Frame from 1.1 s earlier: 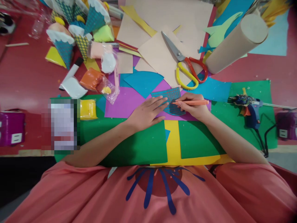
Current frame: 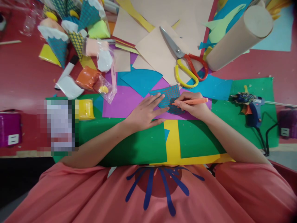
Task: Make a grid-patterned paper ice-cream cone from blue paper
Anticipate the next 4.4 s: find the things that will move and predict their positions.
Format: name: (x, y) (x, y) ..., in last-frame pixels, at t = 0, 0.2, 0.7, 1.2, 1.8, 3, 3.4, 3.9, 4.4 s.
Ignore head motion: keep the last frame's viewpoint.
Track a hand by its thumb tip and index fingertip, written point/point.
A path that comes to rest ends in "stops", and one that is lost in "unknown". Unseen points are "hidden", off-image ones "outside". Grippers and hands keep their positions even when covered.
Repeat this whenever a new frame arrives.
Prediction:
blue fan-shaped paper with orange grid: (169, 98) (169, 98) (169, 98) (169, 98) (169, 98) (175, 111) stops
orange marker pen: (191, 102) (191, 102) (192, 103) (192, 104) (191, 104) (195, 97) (190, 99) stops
left hand: (163, 120)/(168, 109) (163, 119)/(168, 109) (164, 121)/(168, 110) (164, 120)/(168, 110) (163, 120)/(168, 110) (166, 129)/(172, 114) stops
right hand: (173, 102)/(176, 106) (174, 103)/(177, 107) (174, 102)/(180, 109) (174, 105)/(181, 111) (174, 106)/(180, 112) (179, 95)/(178, 100) (174, 97)/(175, 101) stops

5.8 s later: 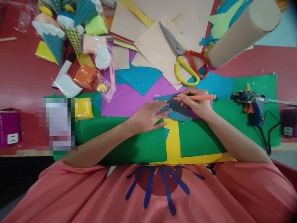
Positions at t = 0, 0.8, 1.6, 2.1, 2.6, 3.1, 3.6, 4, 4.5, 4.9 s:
blue fan-shaped paper with orange grid: (174, 107) (175, 107) (173, 103) (173, 102) (172, 101) (172, 100) stops
right hand: (178, 95)/(179, 101) (175, 100)/(178, 106) (174, 98)/(176, 103) (174, 100)/(178, 105) (179, 94)/(180, 101) (175, 98)/(177, 104) (174, 100)/(179, 106) (175, 100)/(179, 106) (174, 100)/(179, 107) (174, 102)/(181, 109)

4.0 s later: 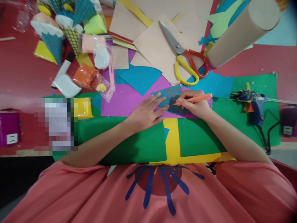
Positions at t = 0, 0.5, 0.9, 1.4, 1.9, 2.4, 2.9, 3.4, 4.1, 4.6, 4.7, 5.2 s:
blue fan-shaped paper with orange grid: (171, 98) (170, 99) (170, 98) (169, 95) (169, 95) (169, 95) (170, 95) (174, 105) (176, 108) stops
orange marker pen: (194, 100) (192, 100) (192, 100) (192, 99) (192, 100) (192, 101) (192, 101) (198, 95) (190, 96) stops
left hand: (163, 118)/(168, 107) (164, 119)/(168, 109) (163, 119)/(168, 109) (163, 117)/(167, 107) (163, 117)/(167, 108) (163, 117)/(167, 108) (163, 117)/(168, 107) (164, 123)/(170, 113) (166, 125)/(171, 114) stops
right hand: (174, 99)/(178, 106) (173, 100)/(178, 106) (174, 101)/(180, 108) (174, 100)/(178, 105) (173, 101)/(178, 107) (172, 102)/(178, 108) (173, 104)/(179, 110) (181, 93)/(181, 99) (173, 96)/(174, 98) (172, 96)/(172, 98) (172, 96)/(173, 98) (173, 97)/(174, 100)

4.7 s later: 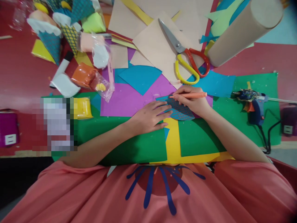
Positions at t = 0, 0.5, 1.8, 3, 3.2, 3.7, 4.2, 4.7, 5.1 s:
blue fan-shaped paper with orange grid: (176, 107) (176, 107) (176, 104) (175, 101) (175, 101) (174, 99) (174, 99) (174, 99) (172, 95)
orange marker pen: (189, 95) (190, 97) (197, 96) (193, 98) (195, 96) (193, 99) (192, 99) (198, 97) (193, 98)
left hand: (166, 123)/(172, 113) (166, 123)/(172, 113) (165, 122)/(171, 112) (165, 120)/(170, 109) (165, 120)/(170, 109) (164, 119)/(169, 107) stops
right hand: (173, 96)/(173, 98) (173, 96)/(174, 100) (178, 94)/(180, 100) (174, 100)/(180, 106) (177, 95)/(178, 101) (174, 97)/(176, 103) (173, 100)/(177, 105) (178, 95)/(180, 103) (174, 98)/(177, 104)

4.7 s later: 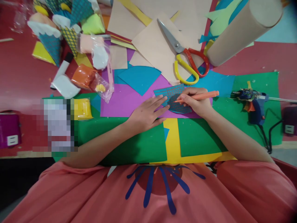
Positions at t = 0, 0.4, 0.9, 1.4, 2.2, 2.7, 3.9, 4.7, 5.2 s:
blue fan-shaped paper with orange grid: (174, 99) (171, 95) (172, 95) (171, 95) (172, 94) (178, 105) (180, 110) (180, 110) (178, 104)
orange marker pen: (198, 97) (193, 98) (192, 99) (193, 99) (192, 101) (200, 94) (193, 96) (196, 96) (192, 97)
left hand: (164, 118)/(169, 107) (164, 117)/(168, 106) (164, 117)/(168, 106) (164, 117)/(168, 106) (163, 117)/(168, 107) (165, 124)/(173, 114) (166, 126)/(174, 115) (165, 125)/(174, 115) (165, 120)/(171, 110)
right hand: (177, 95)/(179, 103) (173, 98)/(177, 105) (173, 99)/(178, 106) (173, 100)/(180, 107) (172, 103)/(180, 110) (181, 90)/(181, 97) (175, 95)/(178, 102) (178, 95)/(182, 102) (174, 95)/(177, 101)

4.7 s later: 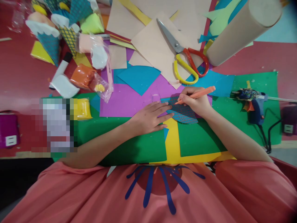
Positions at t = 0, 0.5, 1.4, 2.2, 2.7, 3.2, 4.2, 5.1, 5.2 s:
blue fan-shaped paper with orange grid: (180, 110) (177, 104) (177, 101) (175, 98) (175, 98) (174, 98) (175, 98) (181, 110) (181, 110)
orange marker pen: (196, 95) (191, 97) (197, 97) (191, 99) (194, 96) (192, 100) (190, 101) (197, 97) (193, 97)
left hand: (165, 125)/(173, 115) (164, 120)/(170, 110) (164, 119)/(169, 108) (164, 118)/(169, 107) (164, 118)/(169, 108) (163, 118)/(170, 108) (164, 118)/(170, 108) (164, 125)/(173, 117) (164, 125)/(173, 116)
right hand: (177, 95)/(181, 102) (174, 95)/(176, 101) (178, 94)/(180, 101) (169, 100)/(175, 105) (171, 100)/(178, 107) (170, 101)/(180, 108) (170, 106)/(182, 110) (178, 93)/(175, 96) (176, 94)/(174, 99)

